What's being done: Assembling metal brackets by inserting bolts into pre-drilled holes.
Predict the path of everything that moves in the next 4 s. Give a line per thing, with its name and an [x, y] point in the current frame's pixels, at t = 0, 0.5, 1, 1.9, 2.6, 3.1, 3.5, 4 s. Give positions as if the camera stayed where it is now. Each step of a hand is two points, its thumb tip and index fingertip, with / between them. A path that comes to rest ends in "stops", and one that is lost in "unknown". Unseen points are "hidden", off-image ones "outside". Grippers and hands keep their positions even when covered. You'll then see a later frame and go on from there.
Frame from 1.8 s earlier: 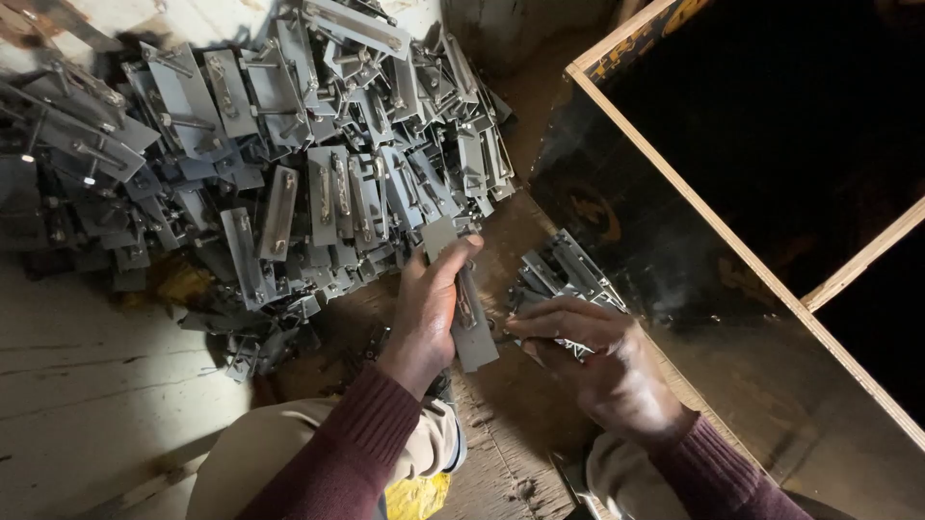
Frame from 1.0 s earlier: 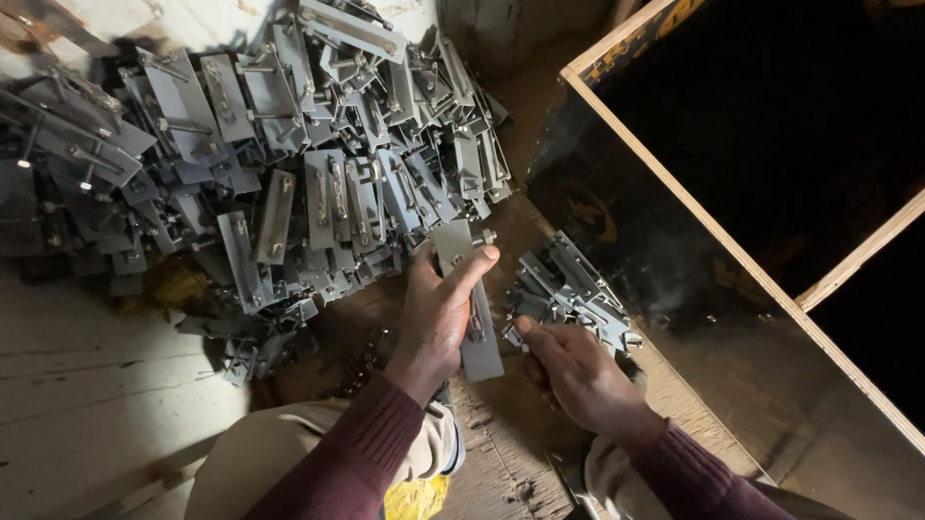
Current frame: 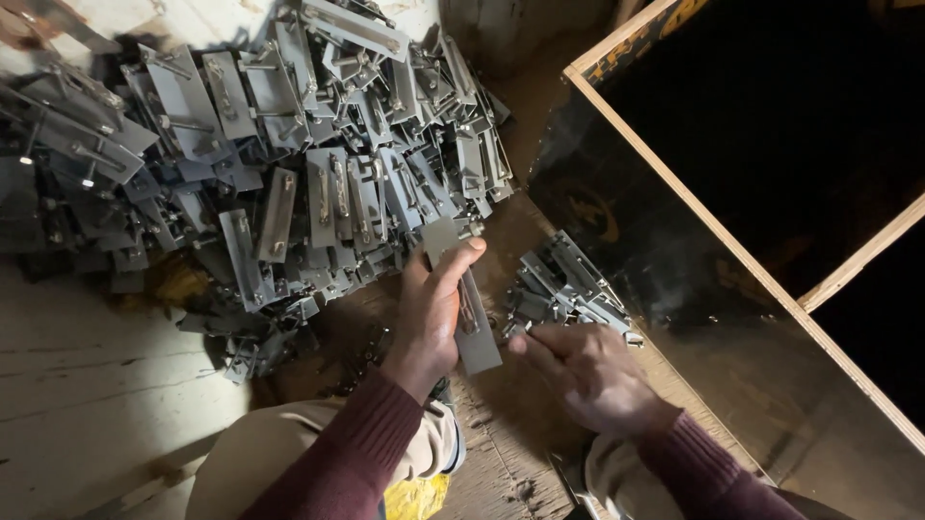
gray metal angle bracket with bolts: [462, 296] [471, 300] [474, 295] [489, 325] [472, 304] [466, 298] [517, 276] [588, 252]
left hand: [475, 245]/[469, 245] [490, 252]/[484, 253] [494, 250]/[479, 237] [524, 281]/[510, 300] [491, 251]/[492, 254] [483, 248]/[479, 251] [483, 248]/[507, 241] [451, 239]/[484, 250]
right hand: [521, 345]/[543, 378] [543, 355]/[557, 346] [523, 336]/[530, 352] [516, 366]/[536, 378] [512, 368]/[527, 348] [509, 350]/[513, 348] [514, 313]/[529, 291] [562, 278]/[598, 257]

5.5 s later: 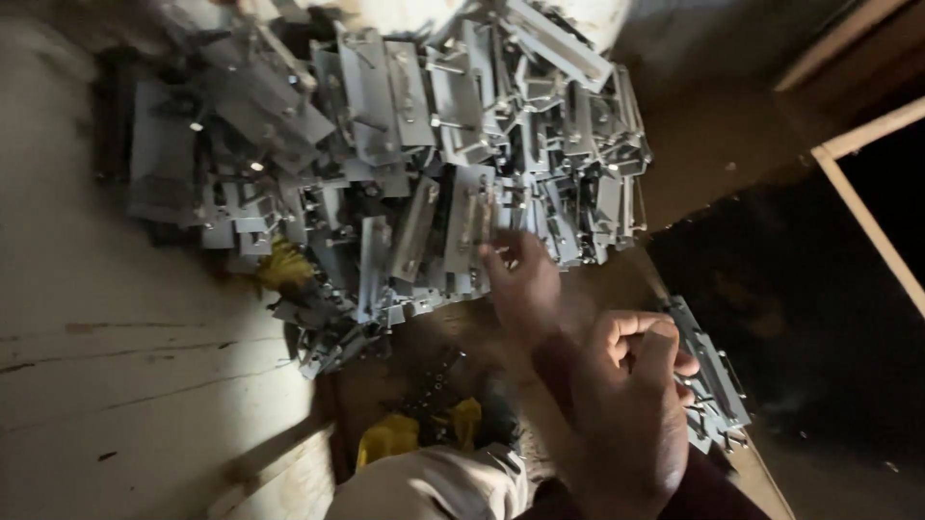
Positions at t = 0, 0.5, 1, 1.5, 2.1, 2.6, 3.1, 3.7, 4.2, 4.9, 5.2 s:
gray metal angle bracket with bolts: [484, 217] [485, 214] [515, 258] [742, 373] [751, 399] [756, 418] [755, 430] [763, 433] [740, 418] [745, 416] [748, 416]
left hand: [665, 333]/[674, 331] [644, 319]/[654, 320] [642, 310]/[648, 305] [871, 436]/[772, 362] [818, 437]/[813, 392] [812, 456]/[829, 404] [801, 480]/[832, 416] [807, 472]/[845, 416] [783, 466]/[820, 408] [759, 460]/[790, 391] [770, 468]/[815, 405]
right hand: [484, 245]/[495, 239] [457, 222]/[476, 226] [533, 250]/[531, 254] [733, 438]/[787, 376] [859, 470]/[858, 424] [858, 455]/[830, 498] [868, 437]/[809, 490] [894, 475]/[826, 494] [834, 453]/[805, 443] [845, 437]/[815, 451] [831, 443]/[799, 449]

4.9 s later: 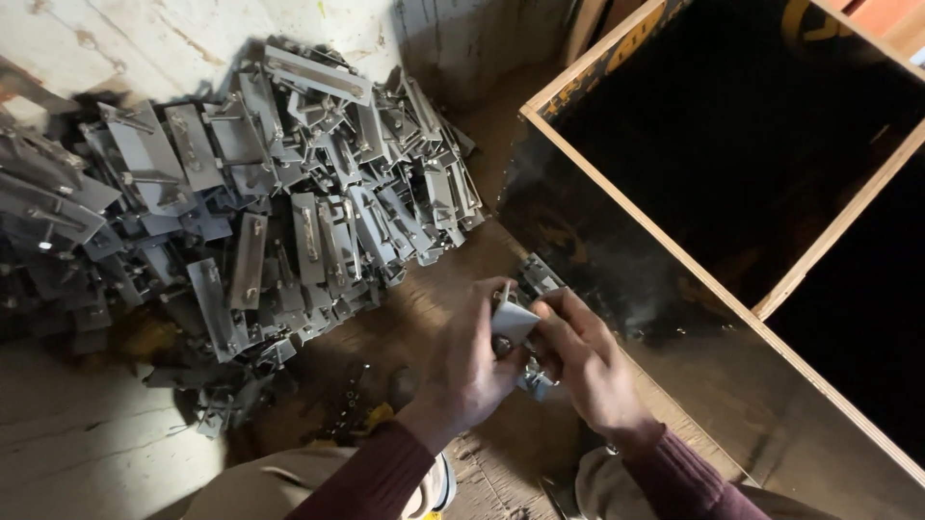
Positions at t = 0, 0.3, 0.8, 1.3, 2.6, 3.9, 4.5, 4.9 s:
gray metal angle bracket with bolts: [513, 322] [517, 322] [508, 321] [511, 324] [486, 347] [481, 346] [472, 341] [460, 327]
left hand: [523, 351]/[512, 289] [527, 354]/[517, 291] [532, 341]/[515, 304] [536, 347]/[501, 288] [506, 303]/[516, 304] [497, 303]/[520, 293] [481, 297]/[502, 284] [464, 278]/[478, 266]
right hand: [536, 307]/[529, 325] [540, 316]/[534, 330] [531, 315]/[531, 332] [540, 315]/[529, 336] [539, 297]/[540, 355] [527, 329]/[528, 322] [552, 360]/[544, 313] [500, 353]/[527, 390]

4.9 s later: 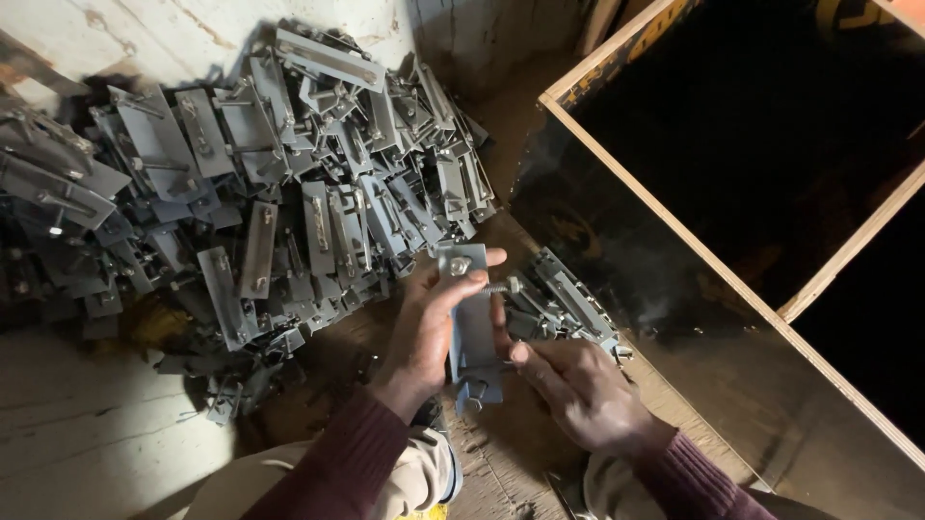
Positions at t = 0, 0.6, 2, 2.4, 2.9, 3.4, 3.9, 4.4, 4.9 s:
gray metal angle bracket with bolts: [473, 325] [470, 325] [456, 315] [444, 311] [440, 322] [421, 326] [423, 338] [400, 339] [449, 335]
left hand: [478, 274]/[493, 262] [477, 275]/[495, 257] [471, 272]/[430, 258] [455, 282]/[449, 278] [457, 282]/[452, 273] [456, 273]/[442, 281] [468, 262]/[453, 265] [452, 250]/[452, 255] [477, 263]/[491, 276]
right hand: [514, 352]/[541, 391] [556, 384]/[575, 374] [504, 360]/[518, 375] [492, 374]/[509, 387] [492, 373]/[499, 372] [493, 382]/[487, 354] [499, 344]/[498, 343] [488, 344]/[501, 377] [489, 335]/[504, 291]

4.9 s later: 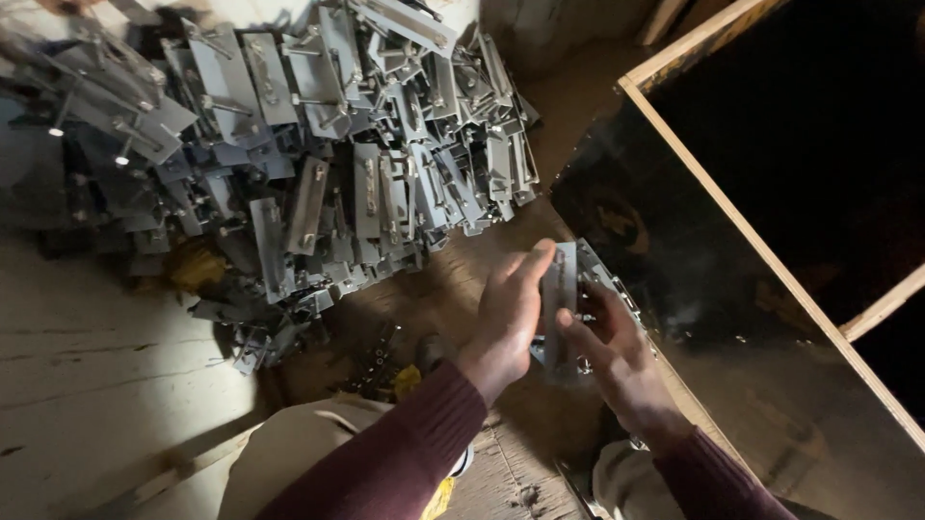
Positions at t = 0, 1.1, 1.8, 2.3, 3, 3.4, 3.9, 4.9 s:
gray metal angle bracket with bolts: [561, 309] [599, 279] [608, 298] stops
gray metal angle bracket with bolts: [367, 191] [367, 191] [367, 191] [377, 195] [513, 231] [582, 272] [589, 307] [575, 317]
left hand: [549, 244]/[552, 259] [516, 261]/[528, 256] [477, 226]/[487, 232] [410, 194]/[420, 189] [532, 187]/[537, 199] [581, 243]/[588, 226] [612, 255]/[613, 264] [607, 270]/[614, 276]
right hand: [558, 317]/[564, 277] [625, 315]/[635, 294] [355, 208]/[368, 206] [396, 184]/[396, 180] [551, 347]/[546, 280] [704, 292]/[693, 277] [649, 312]/[659, 274] [617, 316]/[629, 309]

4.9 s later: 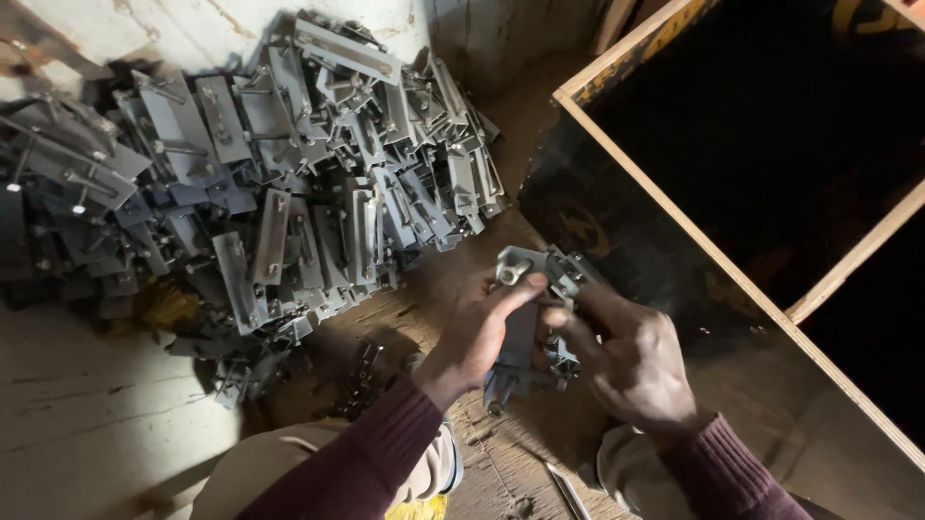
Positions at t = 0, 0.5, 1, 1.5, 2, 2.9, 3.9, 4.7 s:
gray metal angle bracket with bolts: [517, 324] [514, 326] [484, 304] [484, 307] [484, 305] [485, 305] [475, 283] [466, 282]
left hand: [538, 275]/[552, 281] [536, 280]/[554, 288] [491, 249]/[499, 270] [488, 251]/[496, 262] [486, 249]/[498, 266] [486, 243]/[499, 276] [487, 261]/[459, 253] [479, 262]/[453, 255]
right hand: [553, 319]/[568, 311] [560, 315]/[574, 332] [529, 355]/[533, 343] [527, 346]/[549, 369] [518, 361]/[527, 339] [520, 348]/[535, 354] [505, 360]/[516, 349] [502, 354]/[512, 344]

